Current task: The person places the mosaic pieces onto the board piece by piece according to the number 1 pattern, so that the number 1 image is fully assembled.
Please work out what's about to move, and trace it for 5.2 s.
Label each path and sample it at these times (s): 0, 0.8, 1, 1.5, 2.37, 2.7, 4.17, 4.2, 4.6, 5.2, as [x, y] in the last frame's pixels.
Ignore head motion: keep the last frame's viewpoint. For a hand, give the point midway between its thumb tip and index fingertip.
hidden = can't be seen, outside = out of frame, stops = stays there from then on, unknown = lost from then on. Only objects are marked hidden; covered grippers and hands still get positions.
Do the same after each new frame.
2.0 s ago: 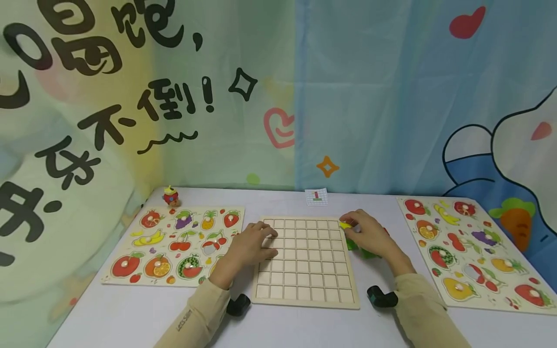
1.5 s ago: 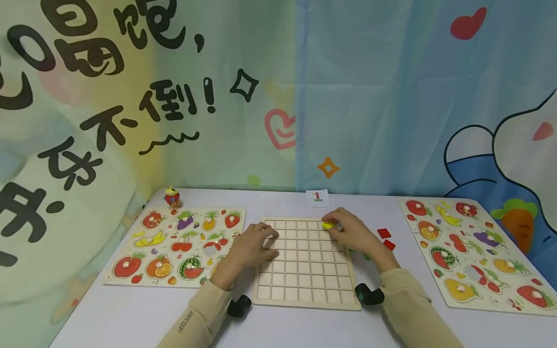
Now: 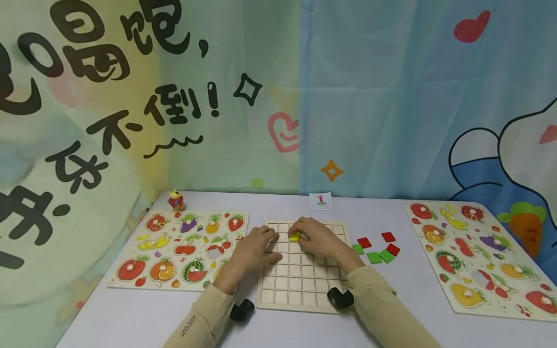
red mosaic tile: [365, 243] [365, 243] [365, 243] [365, 243] hidden hidden [366, 240] [366, 240] [359, 235] [348, 235]
right hand: [300, 235] [299, 235] [300, 235] [306, 233] [334, 231] [346, 232] [366, 240] [366, 240] [359, 236] [350, 236]

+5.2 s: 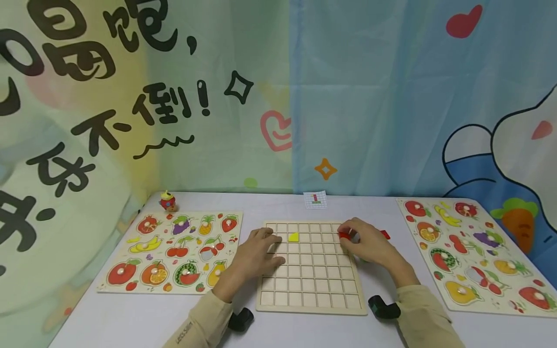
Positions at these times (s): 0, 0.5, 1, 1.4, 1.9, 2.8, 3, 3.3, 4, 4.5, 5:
red mosaic tile: [343, 234] [329, 232] [316, 233] [309, 233] [305, 235] stops
right hand: [344, 235] [330, 232] [317, 234] [310, 234] [306, 236] [306, 236] [307, 235] [312, 234] [335, 232] [350, 230] [369, 228]

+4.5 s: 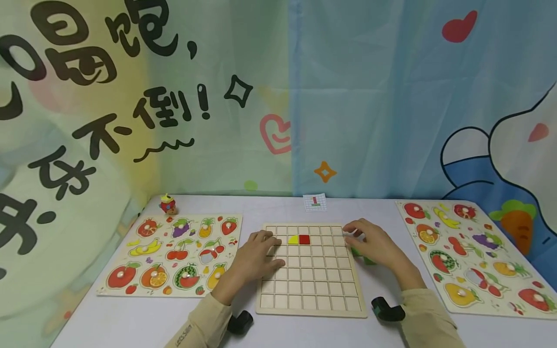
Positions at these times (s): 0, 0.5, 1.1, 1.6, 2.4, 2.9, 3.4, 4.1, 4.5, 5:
red mosaic tile: [381, 237] [381, 237] [381, 236] [381, 236] [372, 233] [359, 234] [347, 236] [330, 239] [323, 242] [309, 245]
right hand: [350, 232] [369, 230] [377, 234] [379, 236] [372, 231] [359, 232] [348, 234] [331, 238] [323, 240] [310, 245]

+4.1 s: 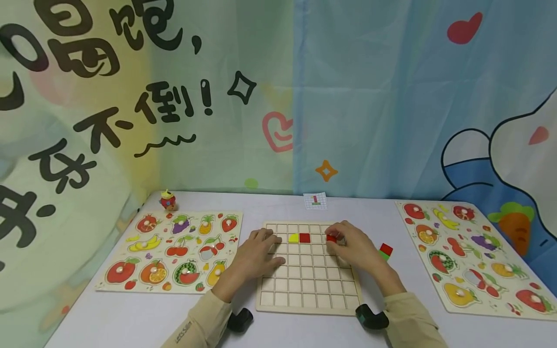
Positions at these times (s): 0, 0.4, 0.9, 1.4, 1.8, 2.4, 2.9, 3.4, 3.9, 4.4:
red mosaic tile: [331, 238] [324, 241] [310, 244] [308, 245] [311, 241] stops
red mosaic tile: [386, 249] [386, 249] [386, 249] [386, 249] [386, 249] [386, 249] [386, 249] [385, 249] [375, 243] [374, 240]
right hand: [331, 237] [324, 239] [310, 244] [306, 245] [315, 239] [371, 229] [380, 236] [380, 237] [372, 232] [377, 241]

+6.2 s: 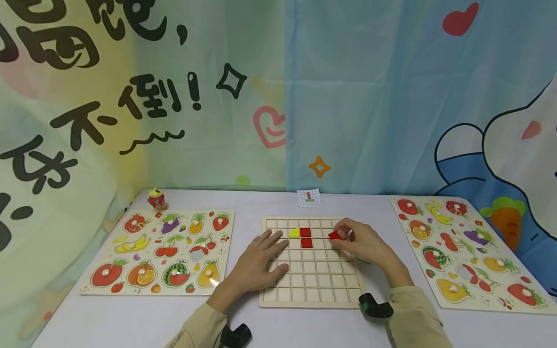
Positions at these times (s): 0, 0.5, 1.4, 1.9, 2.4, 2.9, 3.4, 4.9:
red mosaic tile: [334, 236] [322, 241] [312, 250] stops
right hand: [338, 236] [327, 241] [316, 249] [316, 250] [316, 251] [321, 245] [337, 237] [361, 242]

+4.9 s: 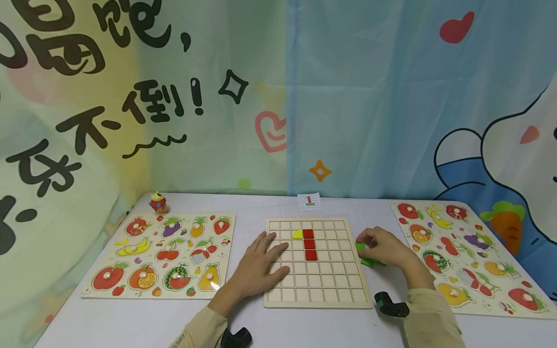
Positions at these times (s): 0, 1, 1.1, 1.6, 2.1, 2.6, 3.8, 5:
green mosaic tile: [360, 246] [351, 238] [348, 239] [336, 242] [324, 246] [311, 253] [301, 265] [299, 268]
right hand: [362, 246] [352, 236] [350, 237] [338, 240] [325, 245] [314, 253] [304, 264] [309, 261]

